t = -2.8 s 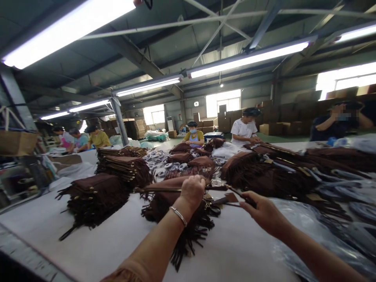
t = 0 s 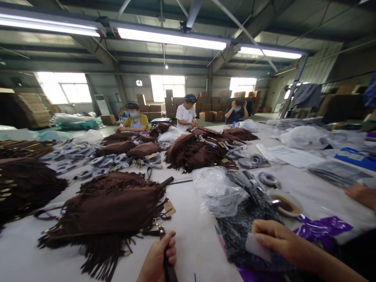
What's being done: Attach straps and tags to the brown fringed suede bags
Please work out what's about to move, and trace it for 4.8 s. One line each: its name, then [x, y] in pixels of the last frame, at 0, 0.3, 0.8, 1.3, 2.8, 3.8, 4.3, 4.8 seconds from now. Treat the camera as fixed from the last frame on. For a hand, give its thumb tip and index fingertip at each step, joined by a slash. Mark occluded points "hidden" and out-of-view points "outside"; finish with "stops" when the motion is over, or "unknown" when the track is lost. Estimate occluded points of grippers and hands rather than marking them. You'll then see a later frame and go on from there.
brown fringed suede bag with wrist strap: [109, 211] [113, 218] [110, 221] [108, 222] [111, 222] [115, 223] stops
translucent protective strap sleeve: [258, 247] [183, 237] [168, 248] [181, 261] [170, 263] [169, 253] [167, 254] [156, 269]
left hand: [173, 231]/[173, 234] [171, 237]/[173, 236] [168, 246]/[166, 248] [157, 255]/[160, 252] [153, 235]/[159, 238] [157, 236]/[158, 235] [152, 241]/[155, 242] [147, 240]/[150, 238]
right hand: [252, 237]/[260, 245] [183, 233]/[189, 241] [167, 246]/[169, 246] [176, 242]/[185, 248] [164, 259]/[168, 266] [158, 233]/[160, 241] [153, 236]/[157, 240] [146, 240]/[150, 238]

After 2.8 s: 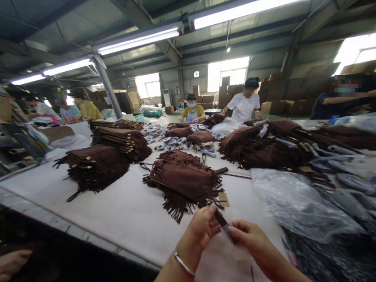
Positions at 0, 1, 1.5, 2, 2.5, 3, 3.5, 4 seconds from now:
translucent protective strap sleeve: [230, 234] [225, 227] [222, 227] [212, 232] [214, 228] [218, 223] [218, 226] [210, 226]
left hand: [216, 206]/[219, 210] [216, 208]/[215, 208] [210, 209]/[213, 212] [206, 207]/[208, 207] [208, 206]/[210, 206] [204, 203]/[206, 207] unknown
right hand: [227, 228]/[227, 235] [216, 206]/[217, 214] [212, 207]/[214, 211] [206, 207]/[208, 207] [206, 208]/[205, 209] [207, 204]/[209, 208] [209, 200]/[210, 205] [211, 200]/[213, 205]

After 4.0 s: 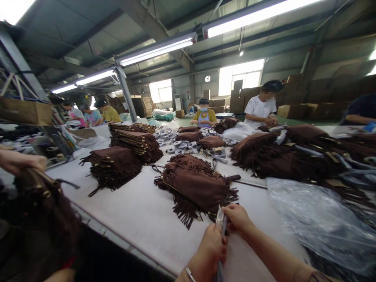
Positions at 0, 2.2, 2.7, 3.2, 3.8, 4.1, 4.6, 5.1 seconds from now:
translucent protective strap sleeve: [222, 235] hidden hidden [222, 230] [225, 229] [224, 228] [226, 244] [222, 249]

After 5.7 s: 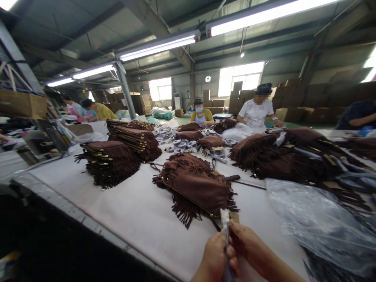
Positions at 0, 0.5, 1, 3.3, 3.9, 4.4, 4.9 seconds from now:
translucent protective strap sleeve: [227, 243] [251, 242] [265, 237] stops
left hand: [228, 229]/[232, 241] [219, 219]/[216, 225] [223, 214]/[220, 221] unknown
right hand: [227, 222]/[226, 236] [235, 213]/[239, 226] [227, 233]/[231, 237] unknown

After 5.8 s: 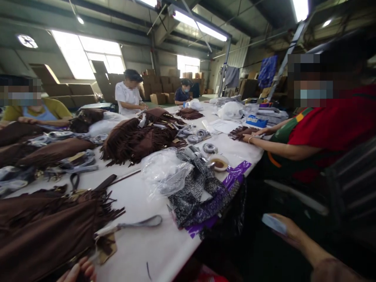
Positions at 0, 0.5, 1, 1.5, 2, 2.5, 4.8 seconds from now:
light blue patch: [274, 224] [259, 220] [240, 214] [208, 230] [206, 241] [226, 243] hidden

